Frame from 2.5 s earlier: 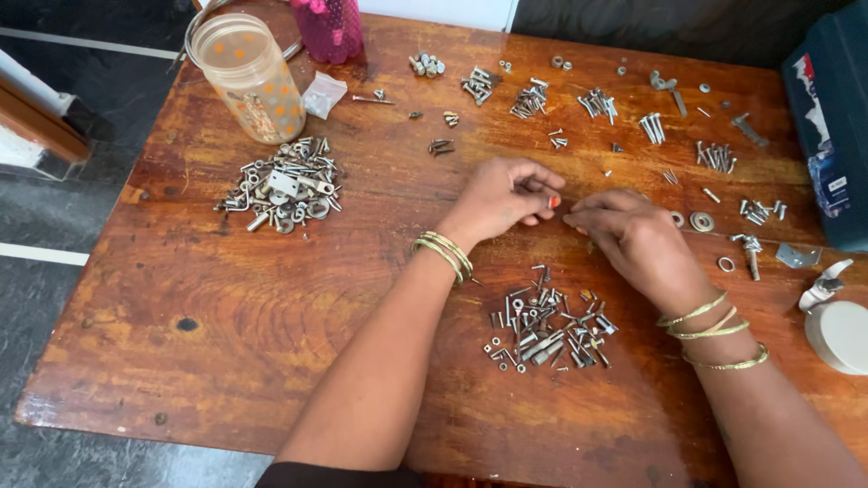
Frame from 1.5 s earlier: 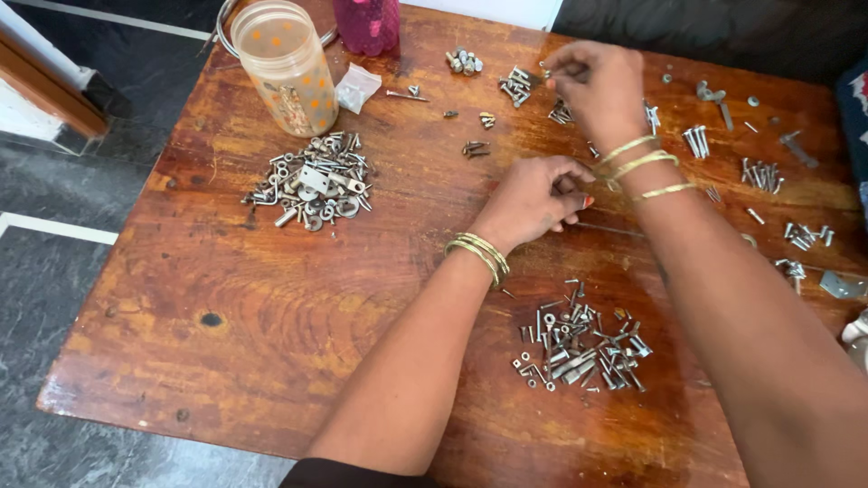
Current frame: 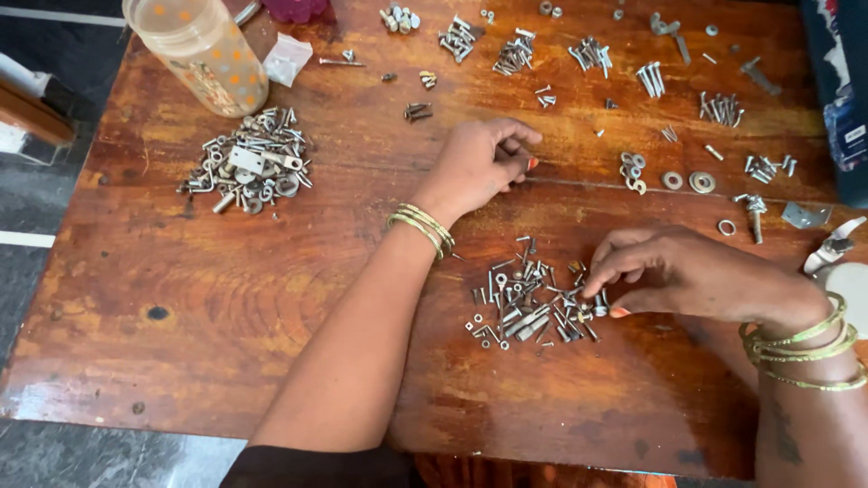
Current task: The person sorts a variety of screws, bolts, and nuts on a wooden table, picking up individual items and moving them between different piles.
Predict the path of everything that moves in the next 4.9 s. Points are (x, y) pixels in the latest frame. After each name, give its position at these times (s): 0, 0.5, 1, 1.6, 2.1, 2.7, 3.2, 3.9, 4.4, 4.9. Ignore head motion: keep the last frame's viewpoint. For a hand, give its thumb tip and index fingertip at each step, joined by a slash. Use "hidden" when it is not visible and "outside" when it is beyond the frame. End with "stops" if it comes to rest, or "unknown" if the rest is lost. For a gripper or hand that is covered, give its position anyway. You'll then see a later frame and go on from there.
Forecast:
silver hex bolt: (601, 304) (596, 301) (605, 215) (586, 194) (442, 32) (423, 19) stops
dark screw: (523, 240) (523, 240) (523, 240) (523, 240) (523, 240) (523, 240) (523, 240) (535, 247) (547, 239) (554, 242)
left hand: (521, 167)/(537, 141) (526, 175)/(539, 151) (534, 176)/(539, 154) (530, 173)/(539, 154) (524, 168)/(532, 149) (525, 166)/(522, 147) (530, 172)/(540, 153) (526, 254)/(543, 241) (530, 239)/(541, 228) (544, 247)/(560, 234)
right hand: (614, 323)/(574, 298) (606, 316)/(584, 295) (619, 222)/(603, 199) (602, 202)/(580, 183) (452, 26)/(445, 19) (428, 13)/(423, 3) (583, 139)/(572, 130) (592, 241)/(581, 226) (595, 264)/(590, 250) (590, 304)/(599, 286)

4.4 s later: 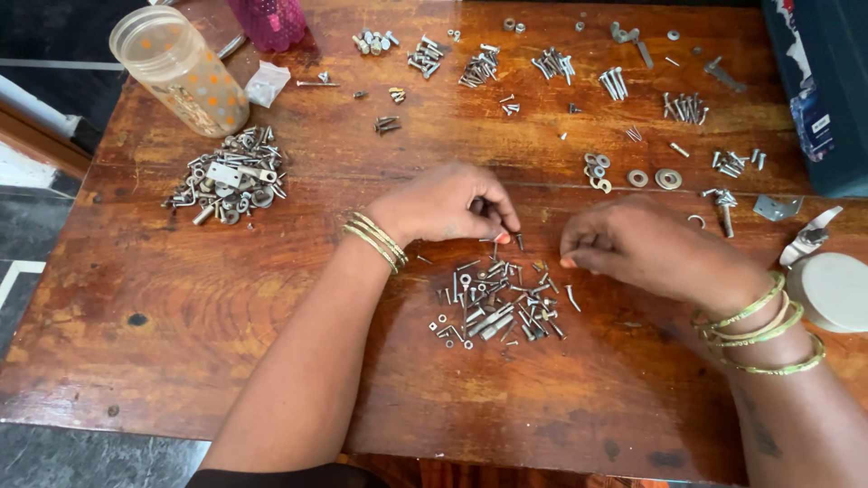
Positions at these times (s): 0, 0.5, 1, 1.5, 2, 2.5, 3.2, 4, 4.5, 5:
dark screw: (518, 240) (524, 242) (529, 226) (534, 188) (545, 187) (547, 177) (534, 165) (592, 134) (527, 100) (524, 98)
long bent silver screw: (572, 297) (575, 299) (570, 266) (564, 229) (558, 190) (563, 190) (735, 95) (697, 107) hidden hidden
left hand: (497, 239)/(508, 228) (511, 246)/(527, 232) (518, 235)/(526, 224) (526, 199)/(543, 183) (538, 200)/(557, 158) (536, 189)/(557, 156) (522, 174)/(539, 157) (589, 146)/(610, 127) (528, 107)/(540, 82) (512, 108)/(527, 85)
right hand: (562, 261)/(559, 248) (559, 303)/(569, 285) (567, 292)/(561, 275) (575, 221)/(565, 200) (569, 201)/(563, 173) (579, 190)/(576, 154) (738, 102)/(748, 86) (711, 109)/(708, 105) (713, 98)/(708, 96) (714, 95)/(700, 107)

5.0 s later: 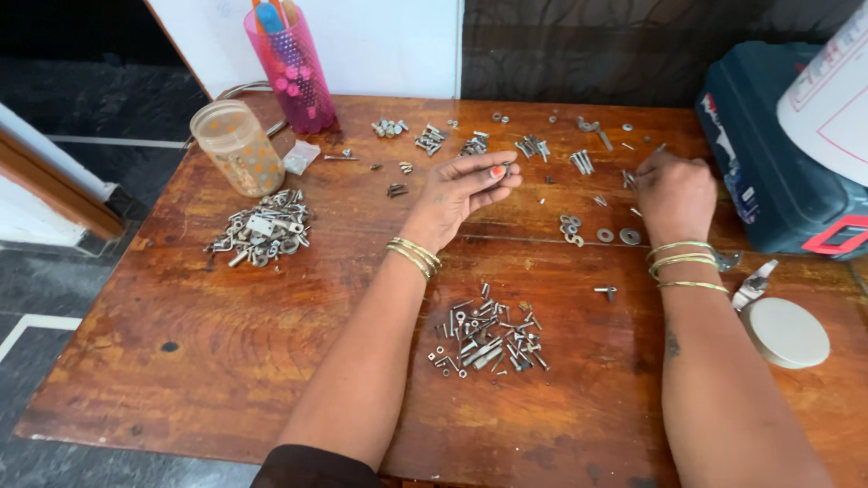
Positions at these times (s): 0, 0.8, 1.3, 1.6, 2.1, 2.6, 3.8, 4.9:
dark screw: (506, 164) (431, 145) (442, 146) (433, 148) hidden hidden hidden (446, 162)
left hand: (496, 169)/(508, 153) (429, 149)/(431, 141) (440, 151)/(440, 143) (431, 156)/(433, 148) (470, 172)/(471, 160) (504, 117)/(511, 103) (460, 132)/(464, 130) (449, 164)/(448, 159)
right hand: (654, 167)/(645, 177) (632, 164)/(633, 164) (540, 177)/(542, 170) outside outside outside (568, 156)/(551, 175) (525, 174)/(517, 191)

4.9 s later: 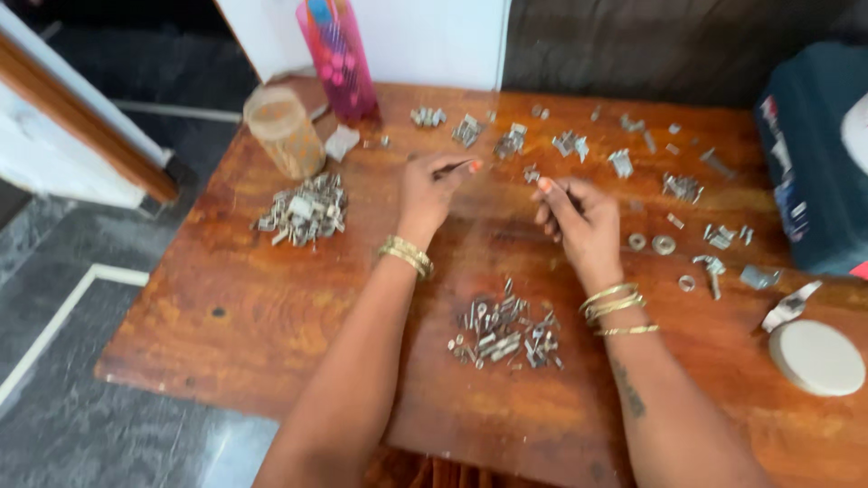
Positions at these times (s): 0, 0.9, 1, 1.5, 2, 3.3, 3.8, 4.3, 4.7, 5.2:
short silver screw: (507, 285) (507, 285) (507, 285) (507, 285) (509, 284) (521, 213) (503, 186) (507, 187) (517, 189) (517, 181)
thin dark screw: hidden hidden hidden hidden hidden (515, 270) (507, 277) (520, 192) (532, 190) (535, 183)
left hand: (476, 166)/(475, 160) (487, 186)/(488, 163) (489, 185)/(489, 162) (486, 184)/(490, 174) (496, 249)/(498, 239) (505, 208)/(511, 205) (482, 184)/(494, 179) (484, 187)/(499, 177) (494, 190)/(511, 175) (496, 187)/(509, 177)
right hand: (552, 182)/(542, 198) (543, 186)/(541, 187) (541, 187)/(540, 189) (514, 220)/(512, 220) (517, 293)/(504, 278) (528, 216)/(527, 206) (515, 283)/(508, 270) (530, 200)/(519, 187) (538, 195)/(534, 183) (547, 186)/(537, 172)

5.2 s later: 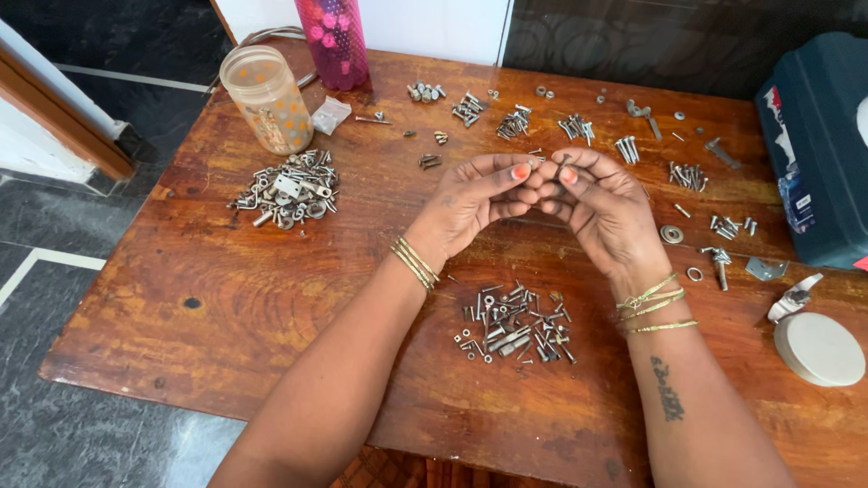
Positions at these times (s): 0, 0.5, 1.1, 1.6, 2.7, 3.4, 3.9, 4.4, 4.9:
short silver screw: (533, 165) (532, 159) (545, 180) (560, 205) (510, 163) (524, 164) (638, 147) (532, 149) (531, 151)
left hand: (517, 171)/(529, 161) (514, 161)/(530, 163) (537, 186)/(541, 179) (548, 205)/(557, 205) (500, 165)/(508, 164) (511, 161)/(525, 180) (492, 158)/(504, 169) (515, 203)/(516, 199) (513, 199)/(513, 197)
right hand: (571, 171)/(560, 156) (580, 168)/(571, 147) (705, 177)/(701, 170) (706, 172)/(697, 175) (515, 117)/(518, 109) (535, 177)/(530, 166) (652, 149)/(642, 149) (540, 152)/(544, 146) (538, 152)/(543, 148)

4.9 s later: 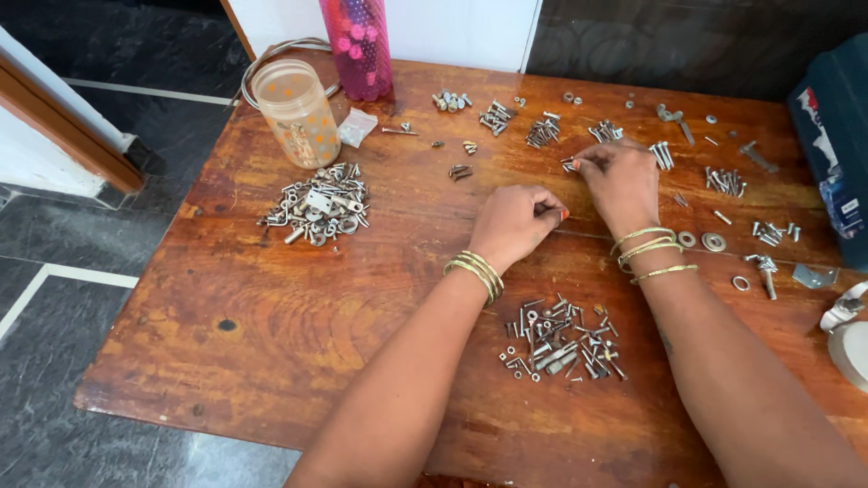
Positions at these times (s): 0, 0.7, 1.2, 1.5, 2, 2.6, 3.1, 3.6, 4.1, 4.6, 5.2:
small metal screw: hidden hidden (568, 305) (572, 308) (584, 289) (622, 225) (617, 221) (609, 215) (609, 215) (621, 213) (619, 216)
small brass-toned screw: hidden hidden hidden (601, 315) (601, 315) (601, 315) (601, 315) (602, 313) (631, 227) (634, 215) (632, 222)
left hand: (561, 214)/(559, 211) (572, 237)/(572, 232) (568, 294)/(567, 282) (573, 305)/(573, 291) (581, 291)/(581, 278) (607, 222)/(624, 213) (605, 223)/(615, 210) (597, 217)/(604, 210) (597, 215)/(604, 211) (602, 214)/(615, 205) (606, 215)/(619, 211)
right hand: (579, 163)/(584, 159) (604, 236)/(606, 227) (607, 299)/(594, 286) (606, 298)/(595, 280) (600, 299)/(598, 289) (665, 211)/(646, 215) (623, 289)/(606, 275) (603, 309)/(590, 297) (639, 239)/(627, 216) (638, 222)/(646, 201) (632, 229)/(645, 203)

